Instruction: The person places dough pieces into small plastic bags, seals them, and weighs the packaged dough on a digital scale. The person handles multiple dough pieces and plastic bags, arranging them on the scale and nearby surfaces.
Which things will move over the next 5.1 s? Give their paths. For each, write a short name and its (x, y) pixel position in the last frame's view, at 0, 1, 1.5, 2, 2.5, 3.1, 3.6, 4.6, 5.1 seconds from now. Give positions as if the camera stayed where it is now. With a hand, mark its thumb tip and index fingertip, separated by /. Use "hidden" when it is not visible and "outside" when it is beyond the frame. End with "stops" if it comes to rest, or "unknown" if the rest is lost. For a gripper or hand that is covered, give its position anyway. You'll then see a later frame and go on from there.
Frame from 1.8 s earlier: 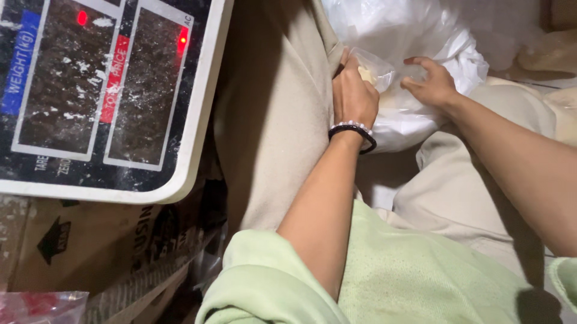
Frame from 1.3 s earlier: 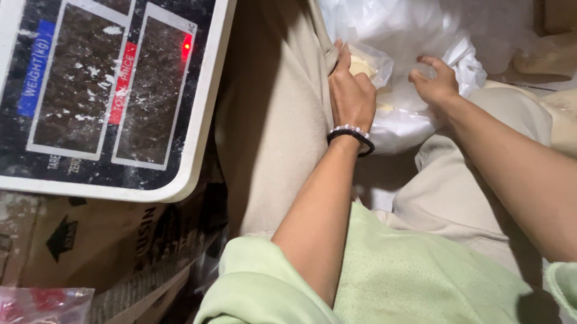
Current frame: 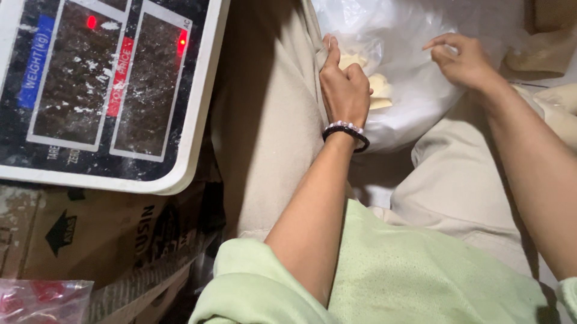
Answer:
small clear plastic bag with pale yellow contents: (355, 63) (370, 79) (374, 80) (370, 82) (370, 84) stops
clear plastic scoop: (417, 59) (426, 59) (431, 55) (430, 55) (427, 55) (426, 55) (423, 50) (414, 52) (433, 47)
left hand: (349, 67)/(331, 39) (359, 84)/(352, 52) (359, 89)/(362, 59) (361, 87)/(362, 61) (362, 91)/(362, 62) (361, 91)/(362, 62) (361, 91)/(360, 62) (363, 93)/(359, 63) (359, 93)/(355, 67)
right hand: (432, 52)/(424, 48) (471, 40)/(458, 32) (462, 49)/(464, 22) (425, 62)/(439, 34) (411, 62)/(431, 33) (405, 62)/(427, 32) (398, 61)/(421, 26) (402, 60)/(435, 24) (420, 59)/(463, 29)

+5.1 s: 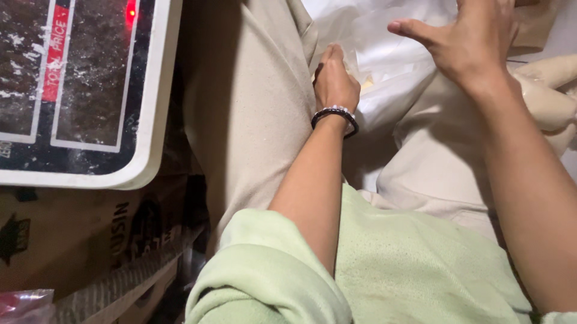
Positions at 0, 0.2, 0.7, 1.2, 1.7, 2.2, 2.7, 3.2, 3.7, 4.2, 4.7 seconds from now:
small clear plastic bag with pale yellow contents: (349, 63) (349, 58) (352, 62) (349, 60) (352, 57) (355, 58) (355, 55) (356, 57) (358, 53) (357, 48) (356, 55)
clear plastic scoop: (417, 16) (431, 15) (402, 36) (377, 51) (377, 48) (369, 39) (370, 35) (374, 48) (371, 44) (376, 43) (381, 48)
left hand: (341, 73)/(337, 45) (341, 73)/(336, 47) (336, 72)/(333, 53) (340, 66)/(328, 39) (339, 63)/(335, 37) (345, 67)/(341, 34) (343, 65)/(340, 33) (342, 66)/(341, 35) (344, 66)/(344, 32) (345, 59)/(344, 24) (341, 63)/(338, 32)
right hand: (403, 30)/outside (411, 28)/outside (380, 57)/(400, 17) (368, 71)/(380, 34) (367, 64)/(389, 32) (353, 61)/(373, 24) (378, 62)/(367, 26) (378, 67)/(383, 27) (357, 58)/(374, 22) (369, 52)/(392, 28) (397, 32)/(389, 31)

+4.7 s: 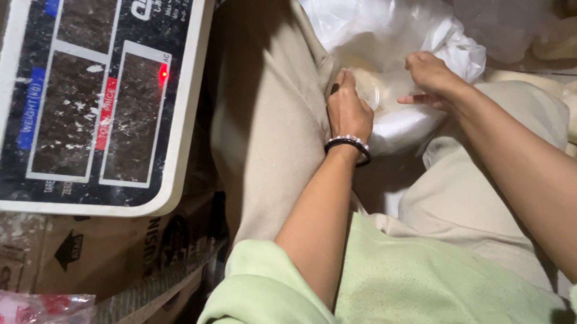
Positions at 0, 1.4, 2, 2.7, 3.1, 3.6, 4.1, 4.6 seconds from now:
clear plastic scoop: (395, 79) (415, 66) (410, 65) (407, 62) (405, 61) (403, 61) (411, 60) (430, 54)
right hand: (409, 65)/(402, 63) (395, 67)/(414, 36) (388, 69)/(408, 39) (387, 69)/(406, 35) (389, 70)/(404, 35) (385, 71)/(400, 33) (392, 66)/(413, 33) (410, 72)/(424, 35)

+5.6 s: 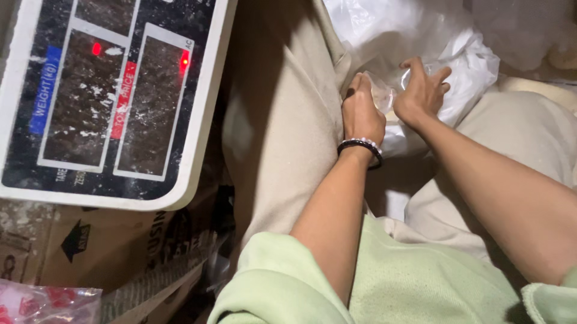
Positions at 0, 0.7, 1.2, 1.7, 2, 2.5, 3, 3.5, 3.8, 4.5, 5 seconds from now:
clear plastic scoop: (404, 81) (405, 81) (393, 80) (394, 83) (401, 86) (407, 84) (425, 77) (428, 81) (427, 82) (430, 75) (429, 72)
right hand: (402, 97)/(405, 66) (402, 97)/(412, 66) (402, 93)/(400, 66) (392, 94)/(395, 70) (397, 78)/(407, 69) (429, 67)/(417, 63) (464, 62)/(450, 46) (446, 73)/(445, 54) (440, 81)/(442, 59) (424, 81)/(435, 53) (420, 79)/(433, 53)

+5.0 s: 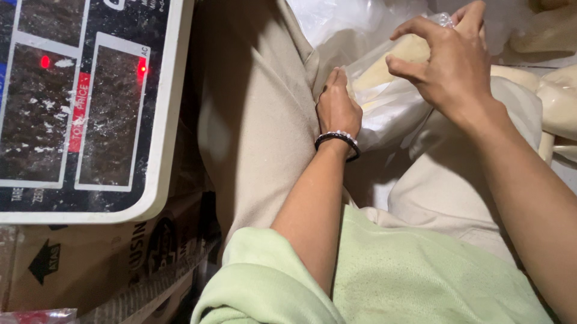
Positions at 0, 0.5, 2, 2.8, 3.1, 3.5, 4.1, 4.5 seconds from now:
right hand: (389, 64)/(399, 37) (385, 62)/(397, 34) (385, 65)/(394, 35) (385, 68)/(391, 33) (384, 71)/(389, 35) (381, 73)/(384, 36) stops

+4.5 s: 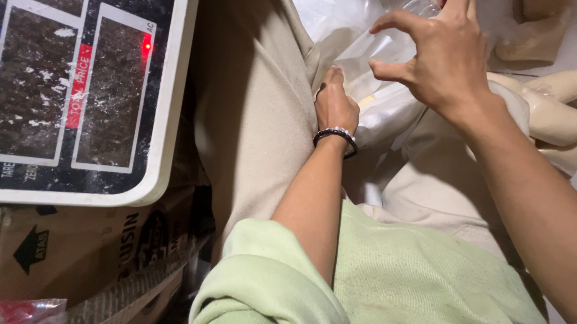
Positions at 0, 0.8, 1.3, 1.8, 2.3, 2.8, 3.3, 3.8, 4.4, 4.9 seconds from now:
clear plastic scoop: (388, 47) (388, 43) (419, 48) (388, 64) (382, 65) hidden hidden hidden hidden hidden
left hand: (339, 94)/(338, 67) (338, 94)/(337, 67) (339, 94)/(338, 66) (341, 92)/(338, 64) (341, 94)/(339, 64) (341, 93)/(341, 70) (335, 88)/(334, 89) (342, 96)/(337, 73) (340, 91)/(344, 75) (341, 88)/(344, 65)
right hand: (379, 70)/(383, 30) (378, 77)/(383, 22) (403, 67)/(419, 21) (376, 88)/(378, 55) (364, 69)/(368, 84) (372, 82)/(380, 83) (378, 86)/(381, 90) (378, 94)/(374, 81) (376, 89)/(379, 92) (377, 89)/(381, 88)

